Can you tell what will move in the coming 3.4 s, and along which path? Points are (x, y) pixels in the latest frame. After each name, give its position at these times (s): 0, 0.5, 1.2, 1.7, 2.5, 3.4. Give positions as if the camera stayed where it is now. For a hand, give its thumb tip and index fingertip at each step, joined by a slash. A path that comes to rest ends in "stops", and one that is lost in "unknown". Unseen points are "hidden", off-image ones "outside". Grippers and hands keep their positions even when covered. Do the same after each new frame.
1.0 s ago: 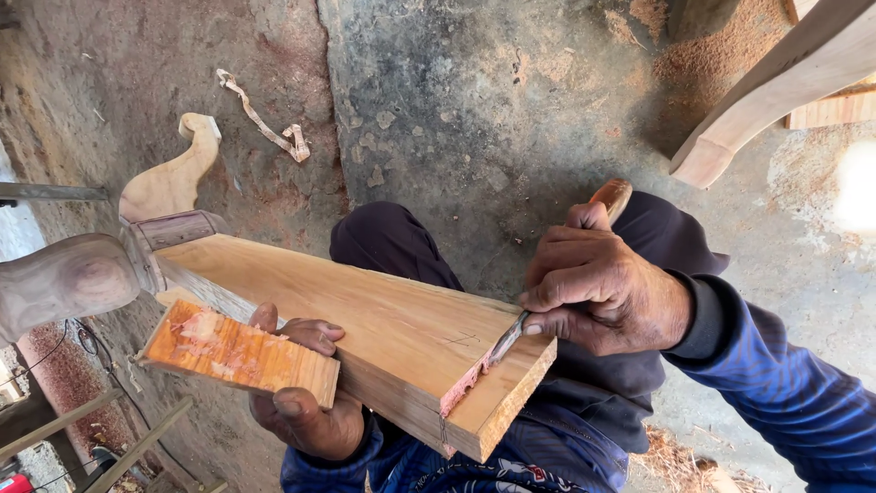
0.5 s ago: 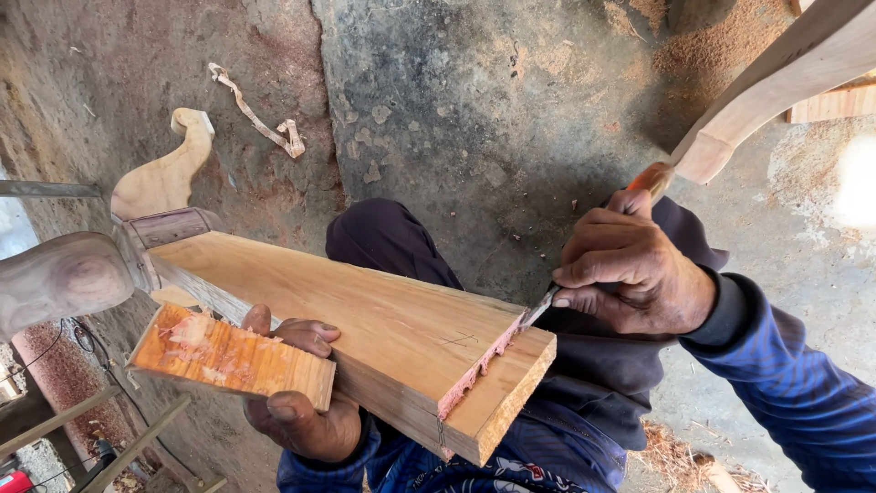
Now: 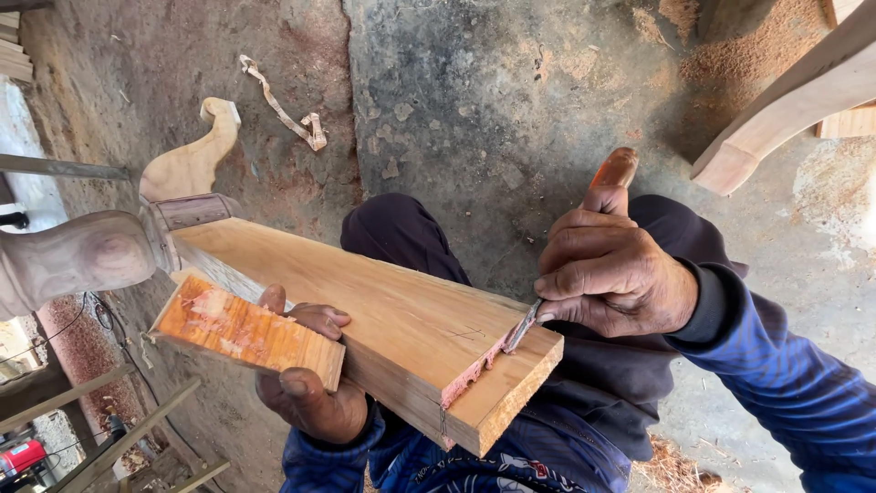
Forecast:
thin metal putty spreader: (523, 326) (506, 344) (513, 339) (500, 344) (490, 339) (488, 373)
right hand: (543, 317)/(549, 296) (531, 330)/(531, 310) (538, 328)/(538, 307) (522, 329)/(526, 310) (504, 312)/(535, 292) (502, 355)/(495, 334)

